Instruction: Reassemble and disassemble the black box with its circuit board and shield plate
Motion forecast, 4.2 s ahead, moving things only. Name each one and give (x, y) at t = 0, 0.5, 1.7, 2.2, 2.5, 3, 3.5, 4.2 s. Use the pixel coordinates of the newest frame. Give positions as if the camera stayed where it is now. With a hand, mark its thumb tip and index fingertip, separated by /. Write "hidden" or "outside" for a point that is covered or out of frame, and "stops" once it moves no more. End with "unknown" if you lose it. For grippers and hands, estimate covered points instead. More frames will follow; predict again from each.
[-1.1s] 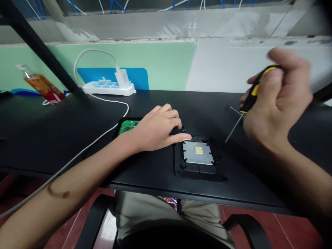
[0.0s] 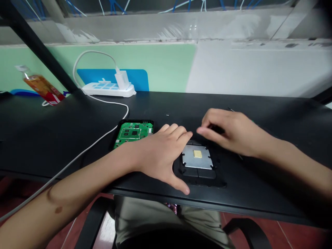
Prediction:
silver shield plate with yellow pad: (197, 156) (192, 151) (201, 131) (197, 127) (197, 127) (198, 126) (194, 132) (201, 132)
black plastic box cover: (199, 163) (193, 159) stops
left hand: (187, 196)/(192, 139) (185, 188)/(191, 135) (193, 143)/(194, 120) (194, 142)/(191, 115) (192, 140)/(190, 116) (191, 139)/(189, 115) (191, 144)/(194, 121) (211, 160)/(207, 119)
right hand: (197, 132)/(203, 132) (197, 172)/(191, 142) (200, 144)/(206, 120) (202, 144)/(204, 112) (202, 140)/(204, 113) (203, 140)/(202, 114) (196, 151)/(197, 117) (187, 157)/(190, 124)

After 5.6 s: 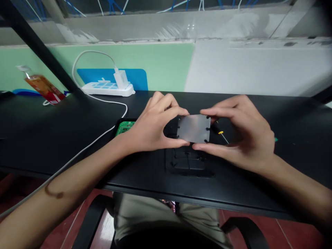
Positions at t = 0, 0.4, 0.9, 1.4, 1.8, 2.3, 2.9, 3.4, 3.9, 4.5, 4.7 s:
black and yellow screwdriver: (218, 129) (218, 129) (218, 129) (218, 129) (218, 129) (218, 129) (218, 129) (218, 129) (215, 121) (245, 93) (258, 87)
silver shield plate with yellow pad: (193, 129) (191, 130) (195, 131) (191, 124) (192, 138) (188, 150) (188, 150) (189, 151) (189, 155) stops
left hand: (185, 139)/(188, 117) (197, 145)/(195, 117) (201, 158)/(200, 119) (193, 142)/(192, 112) (184, 150)/(184, 132) (182, 164)/(178, 144) (184, 165)/(184, 143) (184, 166)/(183, 145) (184, 170)/(187, 148) (184, 164)/(187, 150) (186, 154)/(187, 145)
right hand: (193, 148)/(197, 114) (194, 159)/(198, 108) (184, 152)/(184, 125) (193, 141)/(194, 117) (197, 152)/(199, 133) (197, 168)/(195, 145) (196, 164)/(189, 144) (203, 123)/(206, 110) (209, 123)/(209, 114) (242, 92)/(259, 60) (253, 89)/(281, 57)

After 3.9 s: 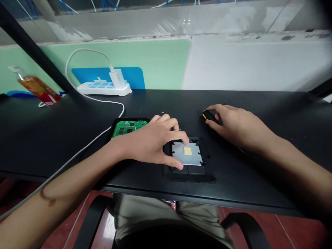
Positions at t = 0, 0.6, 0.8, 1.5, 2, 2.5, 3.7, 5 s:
black and yellow screwdriver: (213, 119) (241, 89) (255, 82) (227, 89) (232, 86) (218, 105) (216, 109) (222, 108)
tiny screw: hidden hidden hidden (180, 124) (189, 128) (201, 145) stops
left hand: (182, 169)/(185, 146) (182, 163)/(185, 148) (184, 152)/(185, 144) (161, 117)/(165, 116) (170, 128)/(172, 129) (174, 133)/(174, 132) (192, 154)/(192, 147) (191, 153)/(194, 144)
right hand: (207, 120)/(207, 111) (239, 88)/(256, 55) (249, 84)/(278, 50) (216, 104)/(243, 82) (229, 94)/(250, 75) (220, 102)/(223, 90) (215, 102)/(220, 92) (220, 101)/(223, 88)

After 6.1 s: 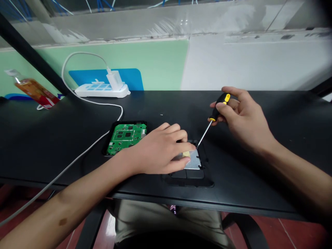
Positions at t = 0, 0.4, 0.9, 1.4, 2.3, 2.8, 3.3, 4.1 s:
black and yellow screwdriver: (216, 113) (216, 113) (216, 113) (221, 110) (222, 109) (223, 108) (229, 105) (228, 110)
right hand: (214, 104)/(219, 90) (214, 105)/(218, 90) (215, 105)/(219, 89) (220, 103)/(225, 85) (219, 104)/(229, 85) (221, 104)/(233, 80) (228, 112)/(250, 69) (230, 120)/(257, 65)

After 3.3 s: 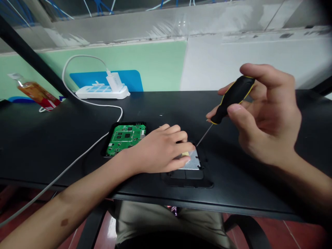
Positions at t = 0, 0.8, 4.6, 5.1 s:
black and yellow screwdriver: (226, 105) (223, 110) hidden (227, 112)
left hand: (189, 157)/(191, 150) (189, 158)/(192, 150) (184, 195)/(191, 152) (184, 196)/(190, 151)
right hand: (225, 111)/(245, 69) (226, 120)/(250, 64) unknown

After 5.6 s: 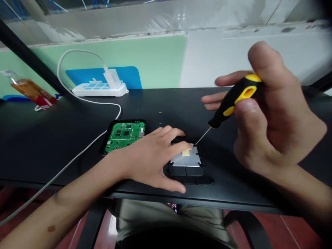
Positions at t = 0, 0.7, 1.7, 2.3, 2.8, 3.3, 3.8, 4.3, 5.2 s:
black and yellow screwdriver: (230, 104) (221, 108) (214, 102) (211, 103) (247, 122) (238, 130) (239, 129) (241, 128) (246, 127)
tiny screw: hidden hidden (174, 130) (174, 130) (204, 156) (202, 164) (199, 164) stops
left hand: (185, 194)/(191, 149) (185, 194)/(193, 148) (164, 108)/(168, 118) (165, 109)/(166, 121) (188, 152)/(184, 151) (185, 161)/(187, 160) (187, 168)/(193, 165) (188, 169)/(195, 168) (187, 167)/(191, 166)
right hand: (238, 114)/(266, 48) (209, 120)/(229, 68) (209, 106)/(234, 90) (206, 107)/(230, 90) (247, 110)/(258, 95) (239, 119)/(244, 104) (239, 118)/(248, 103) (241, 119)/(251, 101) (246, 119)/(261, 101)

